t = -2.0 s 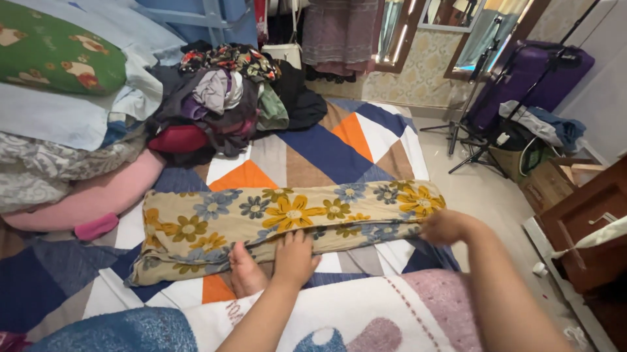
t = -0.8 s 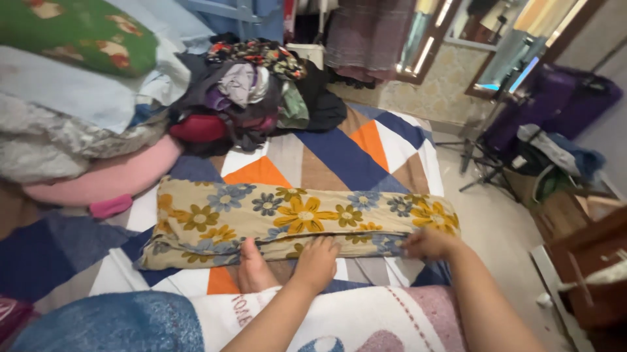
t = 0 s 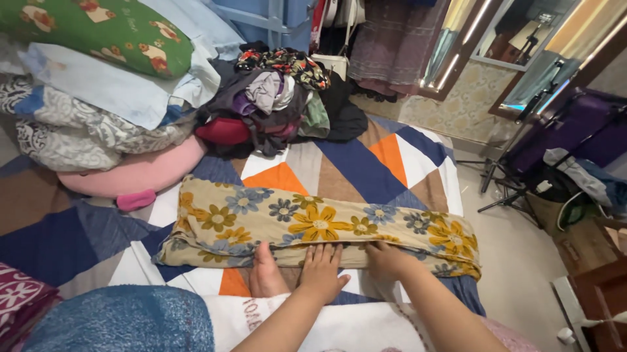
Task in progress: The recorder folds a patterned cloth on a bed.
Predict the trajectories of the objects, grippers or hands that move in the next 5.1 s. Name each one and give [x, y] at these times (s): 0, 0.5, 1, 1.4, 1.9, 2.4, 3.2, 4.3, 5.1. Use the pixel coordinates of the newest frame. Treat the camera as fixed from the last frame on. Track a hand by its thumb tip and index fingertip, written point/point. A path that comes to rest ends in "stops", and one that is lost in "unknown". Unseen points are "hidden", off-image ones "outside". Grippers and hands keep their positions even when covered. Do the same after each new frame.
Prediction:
left hand: [349, 276]/[338, 243] [349, 276]/[339, 242] [346, 271]/[328, 241] [346, 279]/[340, 247] [354, 280]/[339, 247] [347, 278]/[337, 252] [348, 274]/[343, 247] [330, 236]/[322, 221] [348, 243]/[346, 219]
right hand: [369, 270]/[366, 246] [353, 278]/[356, 248] [368, 267]/[381, 244] [349, 284]/[346, 251] [349, 283]/[351, 248] [365, 269]/[373, 250] [352, 261]/[352, 246] [356, 259]/[356, 231] [360, 249]/[367, 221]

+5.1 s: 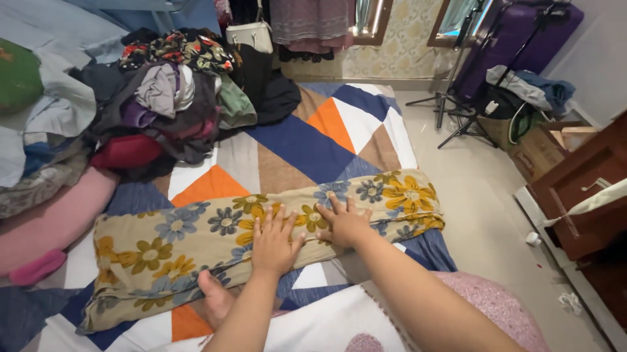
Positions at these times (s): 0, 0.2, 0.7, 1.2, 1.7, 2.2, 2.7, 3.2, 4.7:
left hand: [303, 236]/[294, 211] [302, 235]/[292, 212] [287, 235]/[271, 210] [292, 235]/[280, 216] stops
right hand: [316, 238]/[318, 205] [316, 238]/[318, 205] [339, 220]/[355, 192] [312, 243]/[308, 212] [314, 229]/[316, 204] [346, 205]/[353, 184] [333, 215]/[344, 197] [325, 222]/[330, 198] [329, 220]/[338, 196]

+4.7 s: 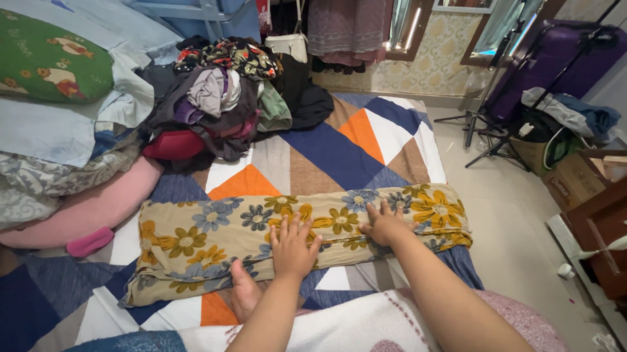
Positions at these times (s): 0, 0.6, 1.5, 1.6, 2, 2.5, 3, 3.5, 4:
right hand: [358, 226]/[368, 203] [364, 222]/[375, 200] [378, 213]/[391, 194] [381, 211]/[398, 193] [369, 219]/[377, 197] [364, 217]/[372, 193] [372, 216]/[384, 197] [362, 224]/[373, 200] [375, 220]/[388, 196]

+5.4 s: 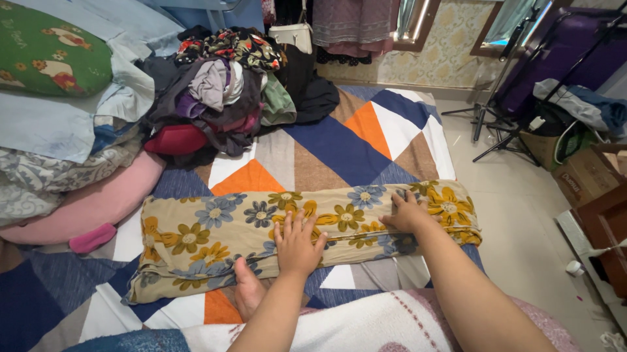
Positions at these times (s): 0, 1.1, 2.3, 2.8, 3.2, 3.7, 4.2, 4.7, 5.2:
left hand: [325, 233]/[314, 214] [322, 225]/[306, 202] [329, 233]/[313, 212] [344, 247]/[337, 221] [319, 226]/[300, 208] [313, 228]/[296, 208] [319, 217]/[303, 195] [310, 207]/[286, 189] [318, 220]/[303, 196]
right hand: [378, 219]/[392, 193] [377, 216]/[387, 190] [382, 232]/[402, 191] [372, 247]/[371, 198] [411, 243]/[423, 195] [376, 229]/[370, 202] [359, 215]/[361, 192] [434, 186]/[454, 175] [400, 180]/[417, 161]

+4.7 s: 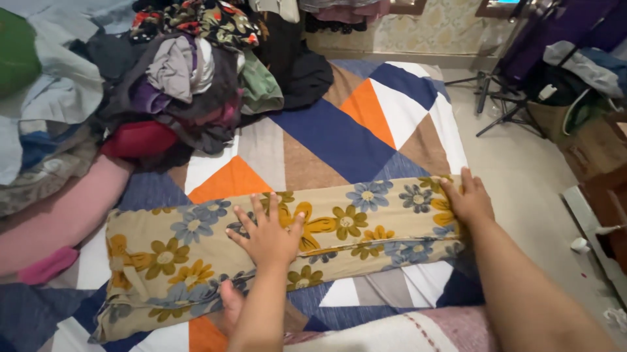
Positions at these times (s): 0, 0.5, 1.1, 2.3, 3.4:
beige floral cloth: [296, 242] [291, 242] [299, 230] [297, 248] [304, 252]
left hand: [301, 214]/[271, 193] [310, 231]/[291, 203] [301, 271]/[280, 235] [181, 274]/[151, 236] [206, 305]/[188, 227]
right hand: [442, 181]/[463, 166] [404, 178]/[423, 154] [389, 221]/[399, 192] [351, 231]/[362, 182] [422, 238]/[413, 178]

